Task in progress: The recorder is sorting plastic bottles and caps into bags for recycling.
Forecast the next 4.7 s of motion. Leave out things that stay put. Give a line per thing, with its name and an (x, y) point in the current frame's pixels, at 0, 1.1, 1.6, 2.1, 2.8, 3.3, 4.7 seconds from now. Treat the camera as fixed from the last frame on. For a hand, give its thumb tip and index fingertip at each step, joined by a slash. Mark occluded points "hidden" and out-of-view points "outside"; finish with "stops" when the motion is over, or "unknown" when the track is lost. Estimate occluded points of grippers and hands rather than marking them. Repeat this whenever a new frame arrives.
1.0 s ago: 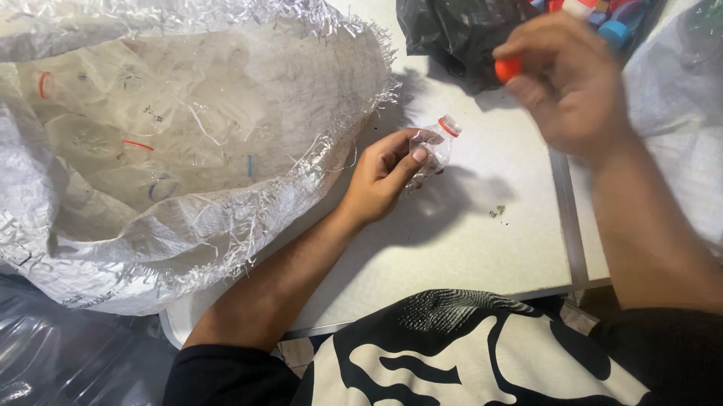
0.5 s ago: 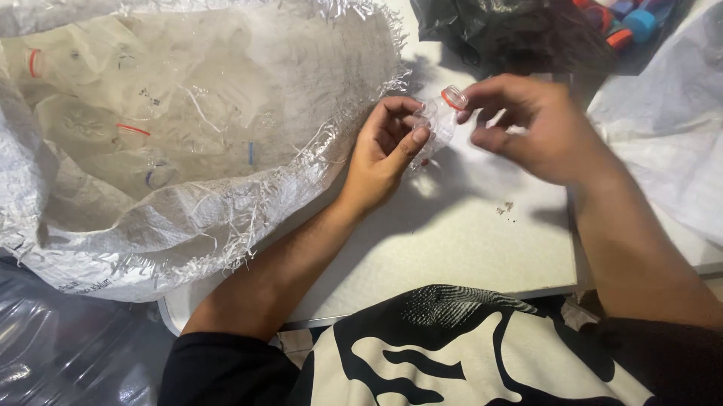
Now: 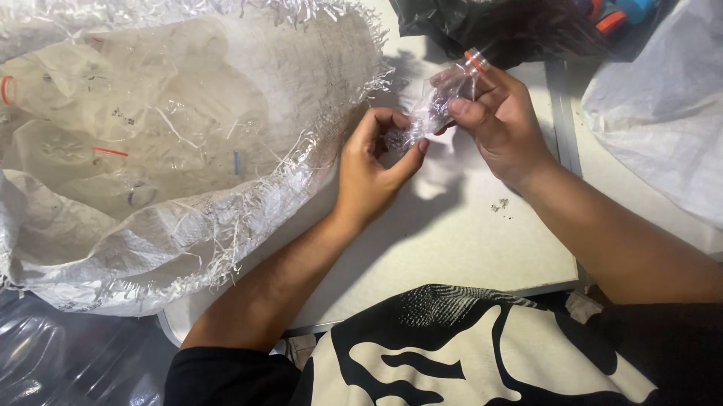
clear plastic bottle with red neck ring: (437, 104) (450, 115) (416, 81) (134, 125) hidden hidden hidden
left hand: (425, 145)/(402, 125) (417, 160)/(446, 158) (420, 152)/(427, 130) (423, 164)/(445, 150) (426, 169)/(447, 148) (427, 169)/(442, 157) (374, 122)/(402, 108)
right hand: (456, 103)/(443, 77) (470, 96)/(450, 78) (435, 122)/(436, 111) (200, 138)/(213, 122) (393, 139)/(375, 126) (696, 71)/(693, 59) (448, 155)/(447, 139)

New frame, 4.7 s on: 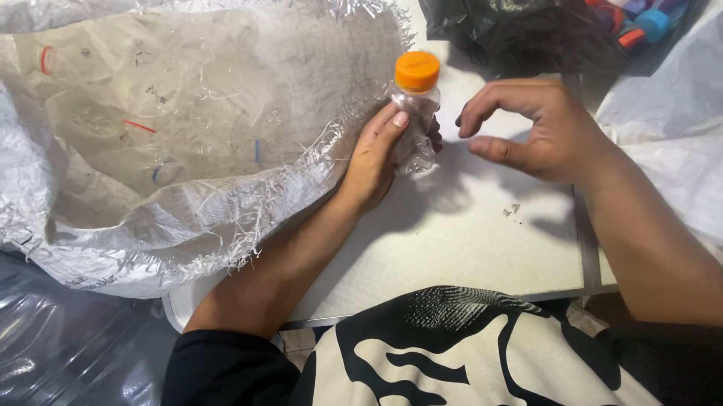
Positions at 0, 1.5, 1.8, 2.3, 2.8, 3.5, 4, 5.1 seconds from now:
clear plastic bottle with yellow neck ring: (416, 126) (447, 144) (447, 154) (447, 153) (438, 125) (466, 113) (476, 106) (434, 91)
orange bottle cap: (417, 70) (480, 112) (485, 118) (488, 116) hidden hidden hidden hidden
left hand: (399, 115)/(426, 104) (439, 143)/(448, 145) (441, 143)/(456, 147) (436, 135)/(463, 148) (422, 123)/(446, 118) (468, 167)/(436, 115) (444, 137)/(447, 128) (425, 129)/(438, 113)
right hand: (475, 151)/(474, 136) (471, 128)/(485, 98) (485, 144)/(481, 95) (503, 148)/(480, 117) (583, 38)/(583, 28) (458, 115)/(463, 105) (487, 90)/(479, 103) (458, 144)/(468, 107)

